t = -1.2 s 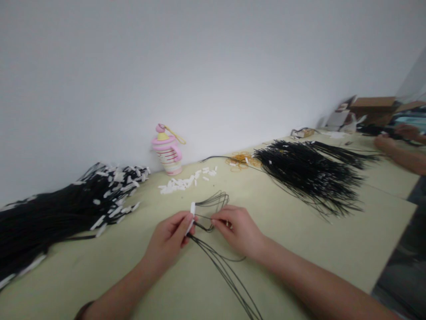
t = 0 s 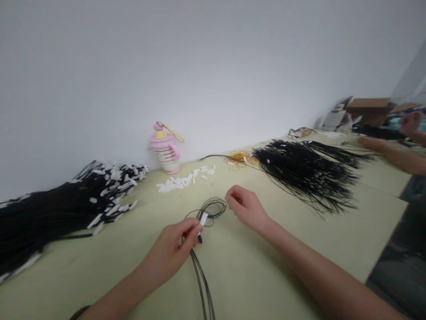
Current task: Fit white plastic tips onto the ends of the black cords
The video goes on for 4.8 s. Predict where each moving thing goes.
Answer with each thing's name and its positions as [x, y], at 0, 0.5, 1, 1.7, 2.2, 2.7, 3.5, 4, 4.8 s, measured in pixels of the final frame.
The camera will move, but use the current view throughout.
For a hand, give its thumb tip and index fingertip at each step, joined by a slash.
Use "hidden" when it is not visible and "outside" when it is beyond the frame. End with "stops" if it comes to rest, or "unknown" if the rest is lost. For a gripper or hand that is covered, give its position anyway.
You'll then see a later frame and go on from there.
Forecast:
left hand: [202, 227]/[198, 241] [202, 220]/[199, 234] [201, 221]/[200, 232] [199, 217]/[198, 227] [197, 216]/[198, 226] [197, 216]/[198, 225] [197, 216]/[198, 227] [197, 217]/[199, 228] [200, 219]/[201, 230]
right hand: [227, 200]/[226, 203] [202, 251]/[206, 258] [216, 237]/[209, 232] [233, 188]/[233, 191] [213, 223]/[211, 231] [216, 221]/[215, 230] [217, 222]/[217, 232] [217, 222]/[219, 232] [216, 226]/[217, 234]

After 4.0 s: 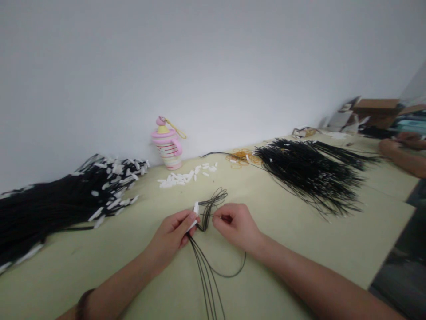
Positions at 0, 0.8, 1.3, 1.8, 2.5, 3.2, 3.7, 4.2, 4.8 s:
black cord bundle with white plastic tips: [198, 225] [201, 226] [203, 229] [204, 229] [204, 230] [191, 214] [221, 258] [202, 223] [195, 223]
left hand: [199, 214]/[200, 225] [201, 216]/[202, 228] [204, 221]/[205, 230] [205, 224]/[204, 236] [205, 225]/[205, 237] [188, 202]/[190, 206] [213, 268]/[216, 276] [203, 222]/[202, 234] [199, 213]/[199, 224]
right hand: [218, 220]/[220, 230] [217, 224]/[218, 232] [213, 227]/[216, 237] [212, 229]/[220, 238] [212, 231]/[219, 239] [214, 217]/[211, 224] [227, 200]/[217, 202] [220, 210]/[214, 213] [204, 243]/[206, 249]

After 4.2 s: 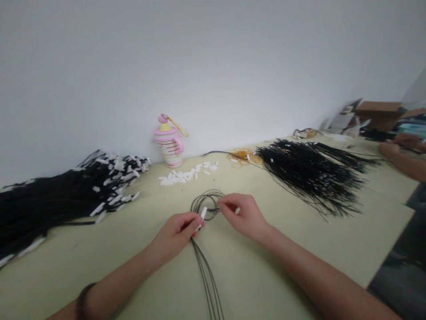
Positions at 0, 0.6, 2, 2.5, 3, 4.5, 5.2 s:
left hand: [204, 219]/[203, 232] [200, 210]/[200, 222] [200, 211]/[200, 221] [198, 210]/[199, 218] [199, 209]/[199, 220] stops
right hand: [221, 208]/[215, 211] [205, 241]/[207, 246] [219, 230]/[209, 224] [277, 160]/[275, 156] [217, 211]/[215, 215] [215, 220]/[212, 228] [215, 221]/[211, 229]

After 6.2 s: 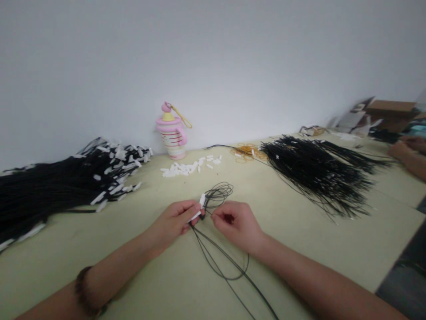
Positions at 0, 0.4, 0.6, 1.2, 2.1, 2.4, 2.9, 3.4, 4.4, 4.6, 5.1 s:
black cord bundle with white plastic tips: [202, 215] [202, 215] [202, 215] [202, 215] [204, 217] [204, 218] [205, 218] [205, 219] [211, 226] [224, 243] [206, 218]
left hand: [204, 205]/[205, 217] [204, 204]/[205, 215] [205, 205]/[204, 217] [205, 206]/[206, 216] [206, 211]/[204, 225] [206, 210]/[204, 224] [208, 213]/[203, 228] [209, 214]/[203, 228] [203, 224]/[202, 240] [219, 250]/[210, 264] [208, 216]/[205, 230]
right hand: [218, 218]/[215, 227] [219, 218]/[216, 227] [219, 218]/[215, 226] [220, 217]/[217, 224] [218, 218]/[219, 226] [217, 219]/[218, 227] [216, 218]/[218, 228] [214, 219]/[218, 228] [230, 200]/[220, 199] [237, 189]/[226, 194] [212, 227]/[210, 229]

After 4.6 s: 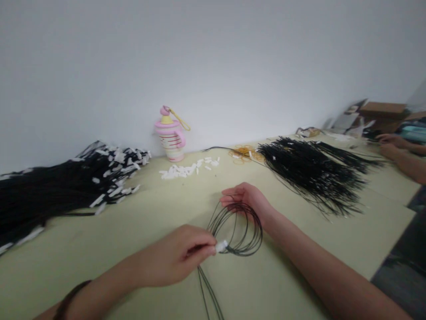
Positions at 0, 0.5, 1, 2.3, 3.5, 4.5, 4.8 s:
black cord bundle with white plastic tips: [222, 243] [205, 218] [202, 218] [197, 216] [195, 213] [196, 214] [199, 216]
left hand: [217, 249]/[208, 263] [206, 217]/[203, 230] [204, 213]/[201, 226] [201, 206]/[200, 215] [198, 203]/[199, 213] [199, 203]/[199, 213] [202, 207]/[203, 217]
right hand: [234, 190]/[223, 195] [210, 227]/[208, 229] [206, 236]/[207, 242] [216, 213]/[219, 223] [222, 215]/[217, 223] [221, 217]/[220, 226] [216, 216]/[220, 228]

